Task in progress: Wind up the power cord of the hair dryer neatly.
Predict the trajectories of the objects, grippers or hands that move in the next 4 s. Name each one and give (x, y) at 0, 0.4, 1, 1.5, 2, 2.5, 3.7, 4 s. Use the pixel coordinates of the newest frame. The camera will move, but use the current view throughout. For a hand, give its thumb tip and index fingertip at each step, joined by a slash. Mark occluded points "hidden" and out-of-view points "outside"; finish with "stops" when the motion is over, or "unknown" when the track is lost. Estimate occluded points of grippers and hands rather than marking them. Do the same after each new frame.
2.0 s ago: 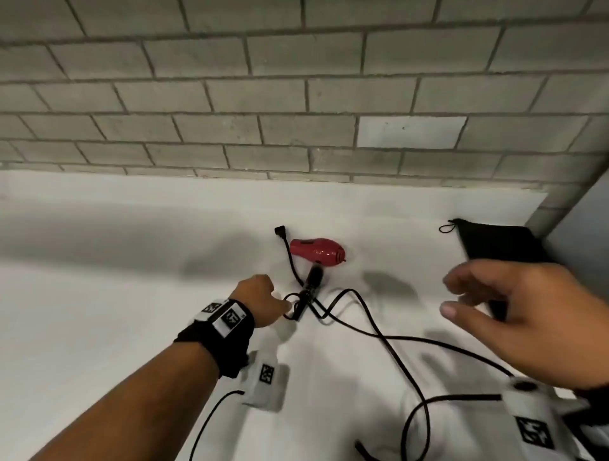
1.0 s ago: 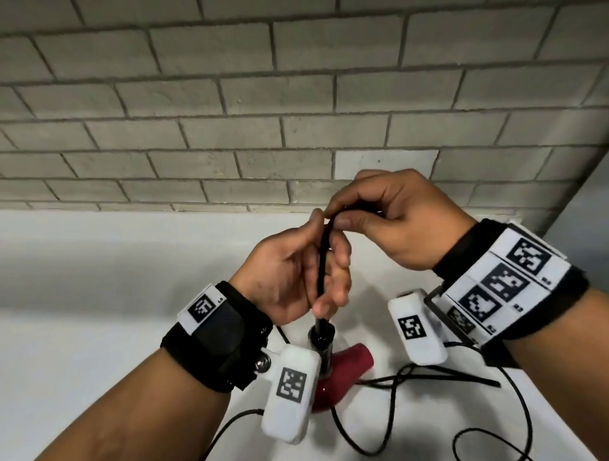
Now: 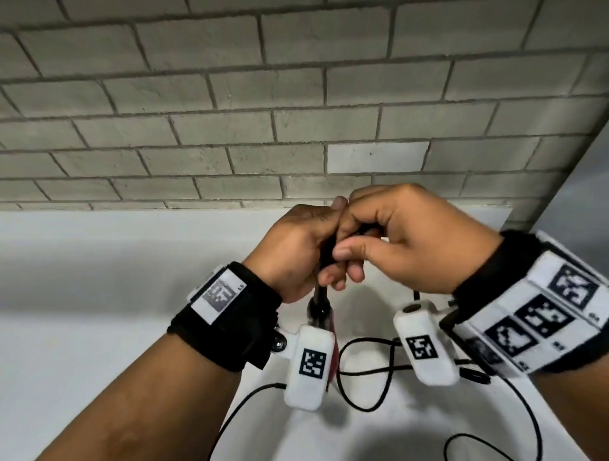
red hair dryer with black cord: (332, 340) (331, 337) (351, 360) (331, 302) (308, 299) (320, 358) (317, 329) (323, 342)
left hand: (353, 205)/(364, 248) (349, 215)/(373, 271) (335, 185)/(393, 204) (328, 160)/(343, 155) (352, 191)/(343, 237) (345, 216)/(362, 259) (308, 182)/(356, 201) (321, 184)/(369, 203)
right hand: (334, 244)/(343, 256) (339, 233)/(356, 258) (357, 208)/(352, 225) (346, 237)/(349, 269) (353, 222)/(348, 235) (346, 215)/(366, 229) (380, 241)/(368, 247) (376, 250)/(365, 249)

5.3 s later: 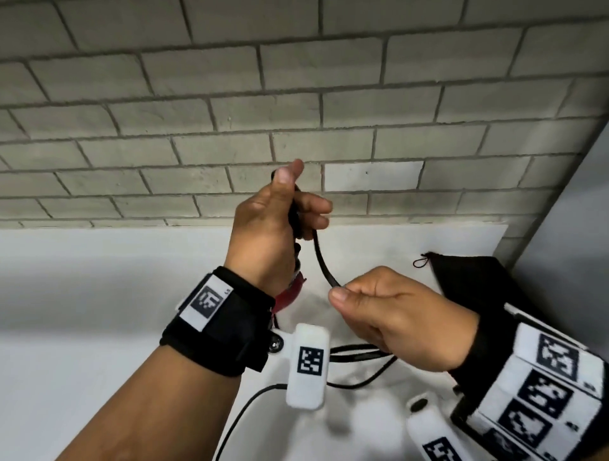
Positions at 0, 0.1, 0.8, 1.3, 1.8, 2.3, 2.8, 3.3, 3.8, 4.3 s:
red hair dryer with black cord: (289, 291) (293, 294) (309, 343) (327, 364) (365, 396) (341, 337) (329, 314) (313, 320) (289, 316) (308, 329)
left hand: (280, 167)/(307, 161) (258, 169)/(290, 174) (367, 247)/(388, 264) (360, 249)/(369, 284) (352, 209)/(409, 248) (280, 163)/(342, 157) (318, 161)/(328, 146) (351, 215)/(357, 221) (352, 251)/(341, 259) (346, 233)/(362, 270)
right hand: (329, 290)/(375, 320) (334, 290)/(379, 319) (377, 223)/(375, 222) (344, 226)/(352, 256) (350, 200)/(358, 235) (352, 238)/(348, 239) (335, 264)/(338, 262) (349, 275)/(358, 290) (383, 260)/(372, 275) (360, 229)/(411, 244)

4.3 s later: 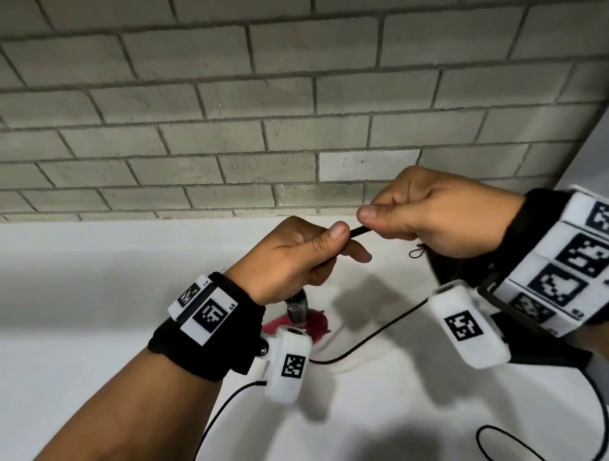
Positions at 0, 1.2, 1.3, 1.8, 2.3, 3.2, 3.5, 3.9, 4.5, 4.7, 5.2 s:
red hair dryer with black cord: (303, 324) (354, 385) (347, 380) (344, 344) (308, 290) (263, 299) (302, 320) (255, 315) (317, 368) (319, 365) (326, 346)
left hand: (341, 224)/(358, 263) (322, 164)/(396, 195) (297, 151)/(376, 170) (269, 128)/(349, 131) (245, 119)/(309, 119) (345, 214)/(331, 230) (333, 209)/(309, 247) (333, 202)/(339, 249) (325, 167)/(364, 265) (267, 139)/(369, 183) (242, 123)/(343, 134)
right hand: (356, 220)/(409, 234) (357, 167)/(338, 210) (350, 185)/(339, 192) (329, 210)/(327, 249) (323, 238)/(319, 261) (351, 218)/(370, 246) (328, 204)/(326, 199) (325, 184)/(375, 214) (309, 137)/(336, 235) (327, 192)/(329, 201) (315, 211)/(334, 228)

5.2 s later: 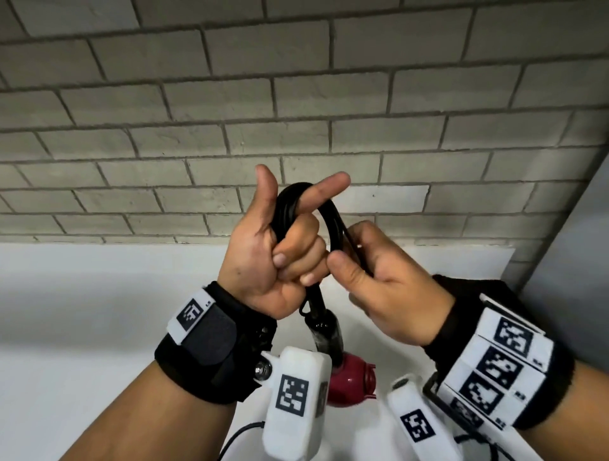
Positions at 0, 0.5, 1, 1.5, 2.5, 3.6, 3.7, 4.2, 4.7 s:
red hair dryer with black cord: (344, 376) (337, 369) (309, 335) (317, 358) (325, 402) (335, 410) (338, 417) (339, 367) (311, 333)
left hand: (273, 170)/(361, 182) (253, 168)/(333, 169) (276, 171)/(308, 177) (341, 212)/(332, 294) (332, 233)/(350, 295) (321, 229)/(313, 293) (318, 225)/(315, 288) (278, 171)/(345, 181) (339, 221)/(345, 255)
right hand: (334, 247)/(350, 262) (336, 252)/(328, 280) (314, 275)/(317, 307) (339, 234)/(374, 264) (332, 220)/(333, 297) (341, 237)/(338, 281) (343, 231)/(338, 287) (338, 297)/(337, 292) (358, 275)/(361, 306)

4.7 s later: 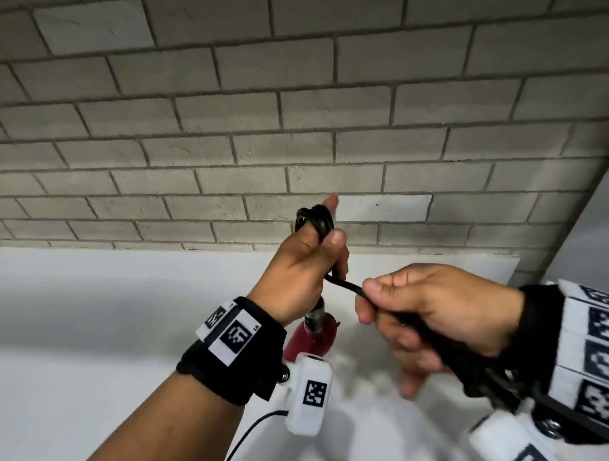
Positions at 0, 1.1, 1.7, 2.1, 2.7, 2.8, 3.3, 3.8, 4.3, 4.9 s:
red hair dryer with black cord: (312, 339) (357, 413) (339, 363) (347, 354) (337, 359) (341, 351) (342, 363) (334, 339) (337, 341) (309, 342)
left hand: (341, 230)/(346, 264) (333, 200)/(371, 288) (341, 192)/(379, 267) (354, 221)/(360, 248) (338, 212)/(349, 234) (340, 210)/(354, 227) (345, 209)/(356, 231) (345, 202)/(346, 224) (351, 209)/(343, 231) (336, 217)/(335, 239)
right hand: (357, 283)/(360, 314) (360, 213)/(358, 279) (356, 201)/(356, 243) (366, 195)/(358, 240) (363, 226)/(350, 229) (365, 227)/(346, 227) (347, 231)/(338, 237) (345, 258)/(349, 258) (359, 262)/(371, 258) (406, 255)/(393, 237)

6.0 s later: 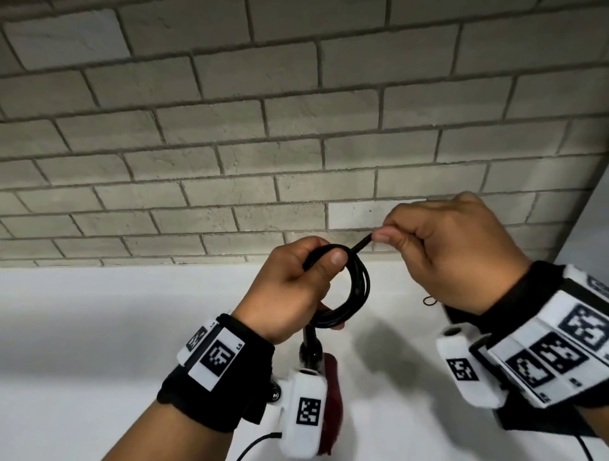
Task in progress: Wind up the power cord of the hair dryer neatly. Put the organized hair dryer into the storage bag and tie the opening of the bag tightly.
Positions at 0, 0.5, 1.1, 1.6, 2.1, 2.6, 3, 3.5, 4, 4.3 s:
red hair dryer with black cord: (328, 388) (331, 370) (355, 376) (322, 370) (356, 376) (363, 384) (375, 410) (440, 398) (440, 398) (439, 409)
left hand: (343, 249)/(347, 266) (344, 233)/(352, 247) (347, 225)/(346, 247) (343, 232)/(340, 249) (361, 240)/(359, 256) (374, 294)/(341, 274) (353, 301)/(329, 289) (364, 391)/(342, 379) (361, 401)/(343, 388) (344, 350)/(330, 343)
right hand: (380, 225)/(392, 243) (375, 257)/(357, 259) (345, 271)/(330, 274) (351, 276)/(366, 275) (370, 319)/(346, 304) (346, 307)/(337, 314) (352, 385)/(345, 363) (397, 423)/(372, 398) (391, 436)/(385, 422) (434, 350)/(453, 348)

